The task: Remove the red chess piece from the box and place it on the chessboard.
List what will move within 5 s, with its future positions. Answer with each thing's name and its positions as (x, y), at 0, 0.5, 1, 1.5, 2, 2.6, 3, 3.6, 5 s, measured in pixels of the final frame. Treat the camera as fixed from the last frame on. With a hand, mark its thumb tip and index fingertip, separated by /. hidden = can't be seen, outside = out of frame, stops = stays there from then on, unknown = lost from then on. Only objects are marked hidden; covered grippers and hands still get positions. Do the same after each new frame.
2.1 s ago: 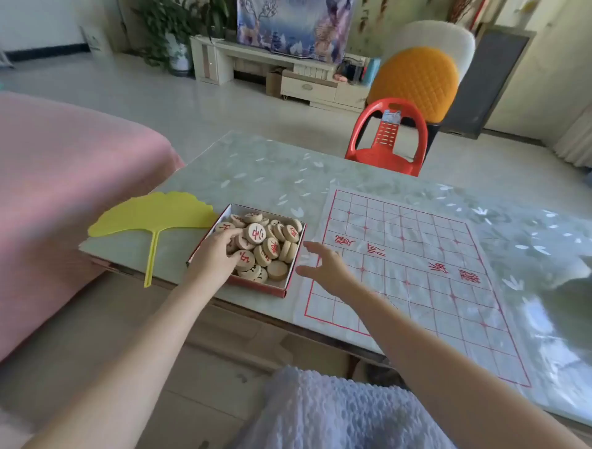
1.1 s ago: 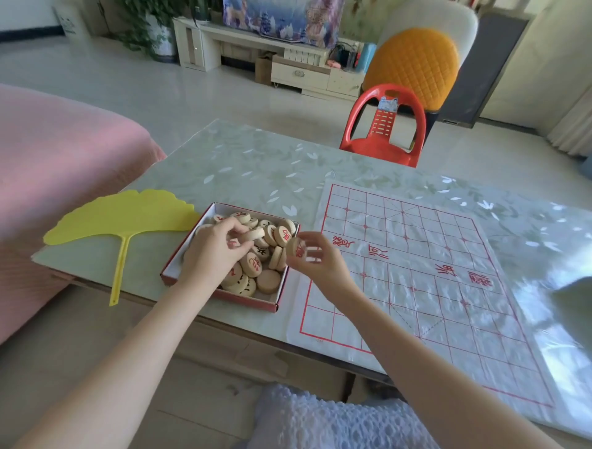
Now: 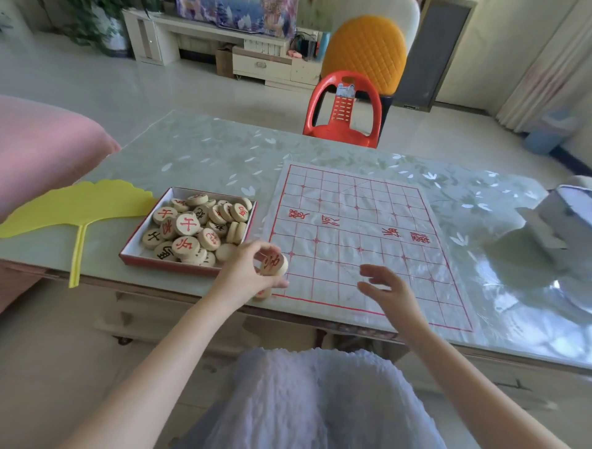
red general piece (帅): (274, 265) (373, 301) (368, 304) stops
red cannon piece (炮): (210, 239) (210, 239) (210, 239) (208, 238) (199, 234) (198, 241) (231, 249) (285, 244) (291, 251)
red horse piece (馬): (240, 212) (240, 212) (240, 212) (240, 212) (240, 212) (242, 205) (292, 285) (285, 294) (285, 294)
left hand: (291, 283)/(280, 251) (389, 322)/(380, 291) (350, 289)/(340, 267) (213, 244)/(208, 224) (214, 244)/(201, 220) (213, 251)/(199, 223) (244, 259)/(232, 231) (296, 254)/(290, 231) (192, 252)/(176, 234)
right hand: (358, 281)/(358, 266) (424, 313)/(419, 296) (389, 298)/(383, 282) (293, 258)/(287, 245) (263, 232)/(259, 219) (236, 205)/(244, 196) (283, 297)/(284, 265) (314, 276)/(323, 248) (216, 231)/(212, 215)

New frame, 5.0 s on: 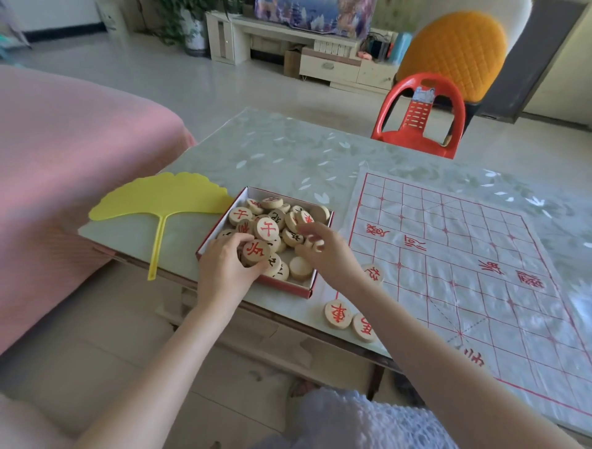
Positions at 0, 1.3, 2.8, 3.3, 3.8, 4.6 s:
red soldier piece (兵): (256, 251) (379, 287) (401, 263) stops
red advisor piece (士): (266, 229) (441, 349) (433, 348) stops
red elephant piece (相): hidden (258, 233) (258, 233) (245, 230) (247, 228) (377, 263)
red chariot piece (車): (304, 218) (304, 218) (304, 218) (304, 218) (305, 218) (461, 307)
left hand: (270, 263)/(255, 240) (392, 307)/(381, 275) (344, 246)/(347, 234) (246, 244)/(247, 220) (258, 239)/(248, 216) (387, 281)/(380, 247)
right hand: (299, 243)/(295, 225) (428, 351)/(424, 323) (420, 315)/(412, 298) (324, 232)/(327, 215) (297, 223)/(306, 205) (433, 318)/(449, 284)

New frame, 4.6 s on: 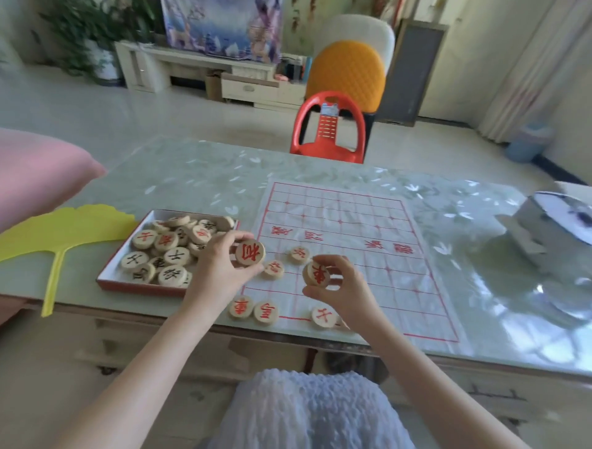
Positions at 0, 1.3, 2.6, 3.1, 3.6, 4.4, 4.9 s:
red elephant piece (相): (250, 253) (395, 320) (404, 328) stops
red chariot piece (車): (316, 274) (464, 336) stops
red elephant piece (相): (166, 241) (166, 241) (166, 241) (166, 241) (168, 239) (181, 228) (279, 265)
red horse piece (馬): hidden hidden hidden hidden (202, 231) (248, 237) (333, 299)
left hand: (264, 267)/(255, 240) (406, 335)/(399, 307) (230, 285)/(236, 273) (154, 267)/(158, 253) (169, 240)/(165, 223) (184, 226)/(177, 206) (296, 280)/(285, 253)
right hand: (302, 289)/(312, 259) (449, 347)/(457, 320) (301, 296)/(302, 275) (210, 251)/(213, 236) (192, 232)/(205, 221) (237, 250)/(247, 223) (322, 316)/(331, 282)

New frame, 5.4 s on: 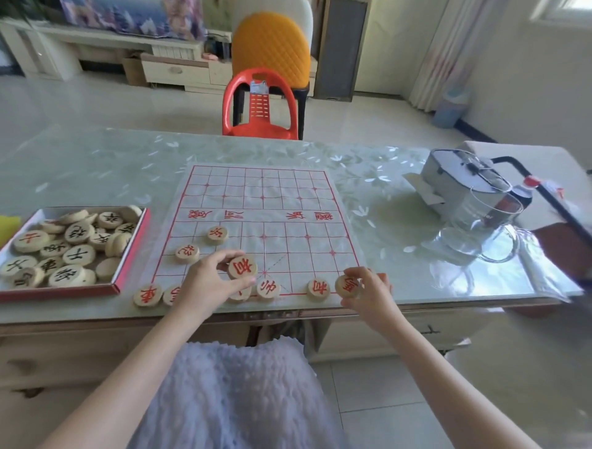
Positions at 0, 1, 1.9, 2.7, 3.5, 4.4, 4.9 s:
red elephant piece (相): (242, 268) (201, 286) (210, 290) stops
red soldier piece (兵): hidden hidden hidden (114, 244) (110, 241) (161, 230) (169, 234)
red soldier piece (兵): hidden hidden hidden (122, 243) (148, 240) (253, 240) (251, 234)
left hand: (257, 280)/(247, 252) (213, 298)/(204, 270) (153, 273)/(154, 262) (86, 252)/(105, 220) (110, 251)/(103, 226) (169, 231)/(159, 219) (178, 234)/(169, 219)
right hand: (341, 298)/(345, 270) (291, 288)/(292, 265) (218, 274)/(217, 254) (115, 251)/(127, 228) (140, 252)/(151, 222) (242, 250)/(254, 226) (243, 244)/(252, 223)

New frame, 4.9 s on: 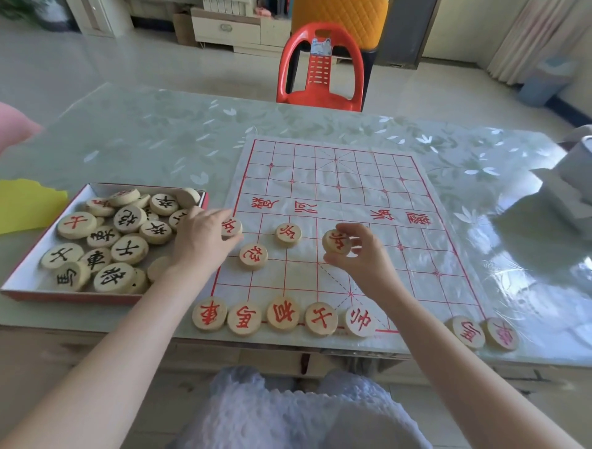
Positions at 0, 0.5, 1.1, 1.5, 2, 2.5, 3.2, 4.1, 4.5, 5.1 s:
red advisor piece (士): (77, 224) (77, 224) (77, 224) (80, 222) (71, 222) (70, 236) (205, 241) (397, 327) stops
red soldier piece (兵): (123, 197) (123, 197) (123, 197) (123, 197) (120, 196) (126, 198) (266, 213) (449, 289) (426, 254) (401, 248)
left hand: (242, 230)/(231, 210) (238, 235)/(241, 226) (140, 245)/(148, 232) (80, 230)/(76, 209) (90, 228)/(67, 202) (90, 241)/(65, 212) (229, 258)/(212, 223) (420, 338)/(409, 298) (409, 292)/(397, 276) (319, 264)/(323, 253)
right hand: (325, 254)/(336, 226) (332, 248)/(344, 223) (213, 245)/(212, 221) (161, 239)/(158, 220) (114, 196)/(121, 177) (116, 197)/(120, 181) (251, 230)/(259, 187) (447, 309)/(451, 268) (422, 265)/(430, 234) (393, 246)/(402, 214)

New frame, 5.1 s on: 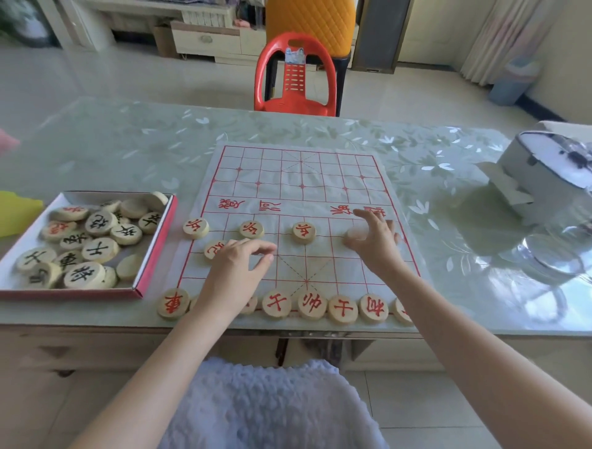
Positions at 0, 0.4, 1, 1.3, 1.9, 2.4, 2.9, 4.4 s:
red cannon piece (炮): (58, 230) (58, 230) (60, 229) (73, 226) (61, 225) (70, 226) (179, 233) (392, 259)
red soldier piece (兵): (70, 213) (70, 213) (70, 213) (70, 213) (76, 209) (105, 193) (225, 218) (417, 232)
left hand: (270, 253)/(276, 244) (163, 260)/(172, 247) (44, 239)/(55, 218) (56, 230)/(66, 210) (62, 229)/(48, 210) (77, 233)/(65, 208) (193, 244)/(184, 215) (386, 248)/(381, 233)
right hand: (345, 236)/(353, 208) (220, 237)/(218, 210) (102, 229)/(101, 214) (95, 214)/(90, 203) (82, 208)/(68, 195) (95, 203)/(101, 177) (212, 225)/(221, 196) (411, 236)/(419, 213)

